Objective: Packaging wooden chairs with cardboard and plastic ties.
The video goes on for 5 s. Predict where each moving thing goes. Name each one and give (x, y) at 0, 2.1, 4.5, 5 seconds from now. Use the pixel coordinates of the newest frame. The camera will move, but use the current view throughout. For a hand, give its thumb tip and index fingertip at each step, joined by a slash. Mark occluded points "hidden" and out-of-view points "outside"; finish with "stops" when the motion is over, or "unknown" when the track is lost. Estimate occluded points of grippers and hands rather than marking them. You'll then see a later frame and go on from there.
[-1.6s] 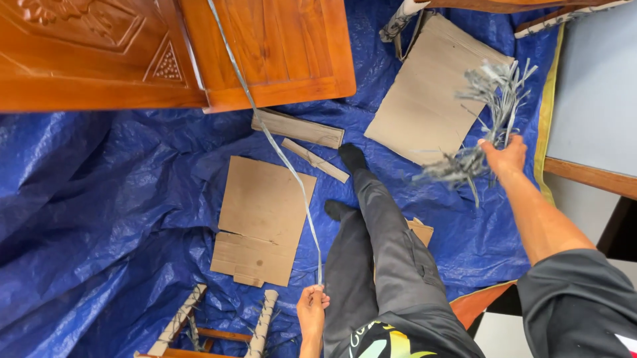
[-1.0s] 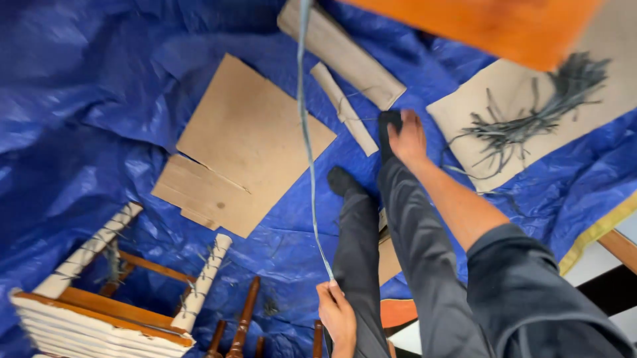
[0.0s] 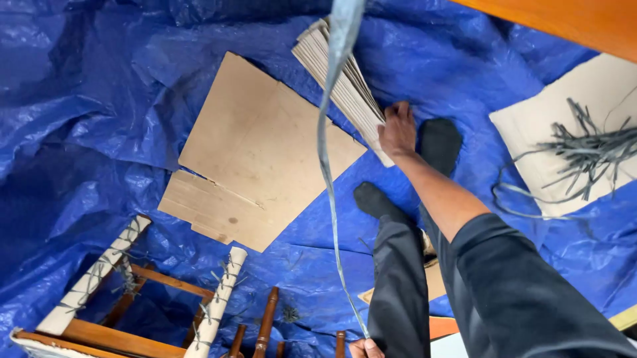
carved wooden chair: (567, 20) hidden (252, 243) (224, 226)
long grey plastic strap: (326, 169) hidden (287, 231) (205, 218)
stack of corrugated cardboard strips: (343, 89) (607, 133) stops

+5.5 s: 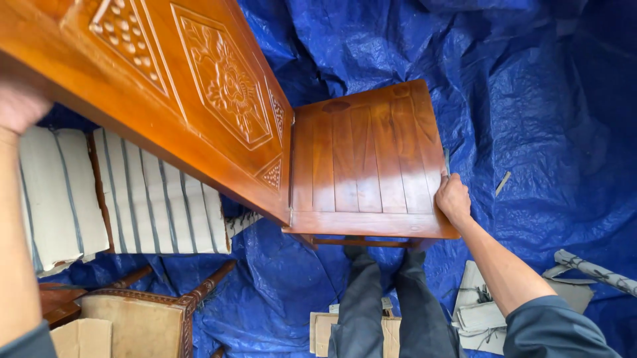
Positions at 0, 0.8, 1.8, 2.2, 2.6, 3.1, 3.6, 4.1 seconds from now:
carved wooden chair: (309, 164) (318, 140) (370, 181) stops
long grey plastic strap: (446, 164) (443, 131) (484, 341) outside outside outside (444, 265) (425, 211)
left hand: outside outside (357, 339)/(347, 342) (356, 343)/(346, 350) outside outside (346, 279)/(340, 276) (352, 279)/(348, 274)
right hand: (444, 174)/(450, 182) (444, 141)/(449, 149) outside outside outside outside (472, 276)/(469, 279) (456, 213)/(450, 220)

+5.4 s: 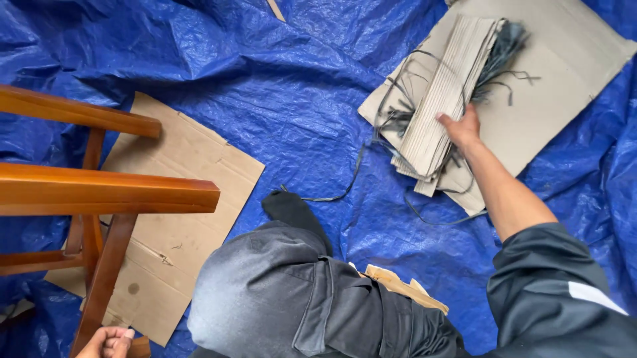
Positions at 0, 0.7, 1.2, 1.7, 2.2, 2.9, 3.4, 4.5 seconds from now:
bundle of grey plastic ties: (478, 80) (544, 115) (499, 96) (404, 101) (355, 99) (334, 108) stops
long grey plastic strap: (376, 134) (376, 134) (376, 134) (376, 134) (376, 134) (338, 149) (376, 96) (420, 81)
stack of corrugated cardboard strips: (448, 97) (524, 120) (473, 95) (377, 127) (348, 128) (303, 151) (303, 151) (302, 146)
pale cardboard sheet: (498, 94) (493, 89) (465, 65) (376, 88) (315, 114) (313, 124) stops
left hand: (130, 332)/(124, 332) (133, 342)/(128, 341) (131, 347)/(126, 345) (131, 353)/(126, 351) outside outside outside outside
right hand: (438, 114)/(462, 101) (512, 129)/(533, 131) (464, 110)/(471, 105) (388, 140)/(389, 128) (381, 124)/(378, 110) (337, 160)/(336, 151) (387, 97)/(382, 100) (328, 179)/(337, 167)

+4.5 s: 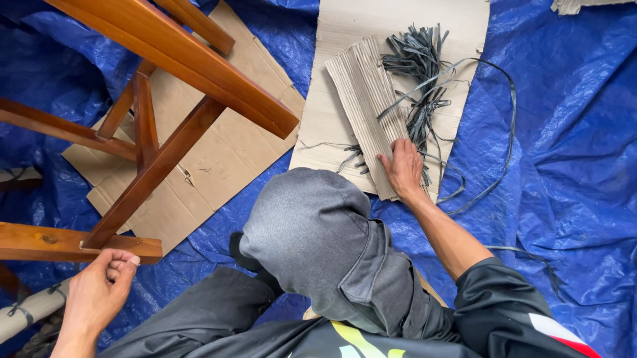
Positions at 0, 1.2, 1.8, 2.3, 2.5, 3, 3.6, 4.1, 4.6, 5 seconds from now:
wide corrugated cardboard strip: (363, 109) (332, 84) stops
notched corrugated cardboard strip: hidden hidden (391, 148) (392, 148) (392, 147) (429, 109) outside (87, 200) (118, 195) (126, 192)
left hand: (136, 262)/(129, 260) (123, 275)/(117, 273) (127, 268)/(121, 266) (128, 271)/(121, 268) (128, 273)/(122, 271) (127, 272)/(121, 270) (52, 243)/(77, 192) (68, 218)/(54, 184) (80, 220)/(89, 196) (75, 223)/(62, 218)
right hand: (379, 156)/(393, 148) (398, 155)/(410, 144) (392, 148)/(388, 149) (389, 143)/(387, 148) (391, 141)/(388, 146) (434, 123)/(434, 125) (80, 145)/(72, 156) (142, 172)/(92, 156) (152, 162)/(123, 156) (165, 177)/(154, 147)

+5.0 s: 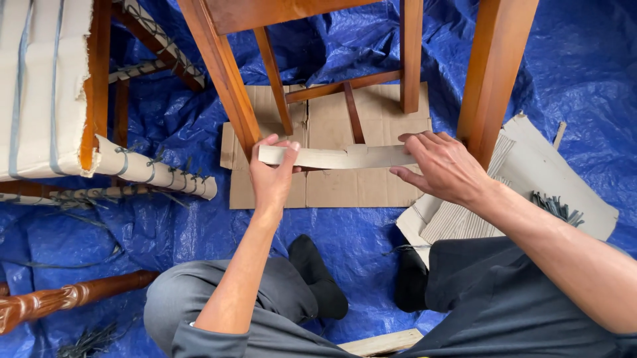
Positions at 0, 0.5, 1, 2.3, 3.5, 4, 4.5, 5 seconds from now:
bundle of grey plastic ties: (555, 209) (555, 209) (555, 209) (555, 209) (550, 298) (510, 247) (516, 248) (516, 248)
notched corrugated cardboard strip: (353, 157) (359, 157) (362, 157) (367, 157) (354, 155) stops
left hand: (299, 148)/(280, 137) (327, 169)/(318, 147) (335, 166)/(332, 151) (339, 170)/(337, 155) (334, 165)/(326, 153) stops
right hand: (397, 169)/(408, 147) (406, 157)/(414, 143) (412, 157)/(410, 145) (517, 145)/(505, 126) (542, 293)/(547, 297) (520, 245)/(518, 237) (539, 243)/(537, 250) (554, 225)/(561, 208)

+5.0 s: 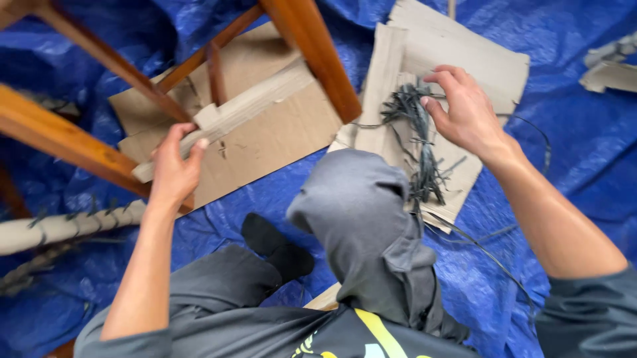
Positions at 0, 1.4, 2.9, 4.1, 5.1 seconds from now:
bundle of grey plastic ties: (420, 139) (420, 139) (427, 143) (490, 100) (338, 136)
notched corrugated cardboard strip: (227, 116) (229, 111) (236, 113) (238, 100) (238, 100)
short grey plastic tie: hidden hidden hidden (372, 44) (130, 90)
left hand: (205, 140)/(194, 128) (205, 138)/(199, 127) (214, 148)/(197, 122) (373, 78)/(361, 34) (135, 90)/(178, 92)

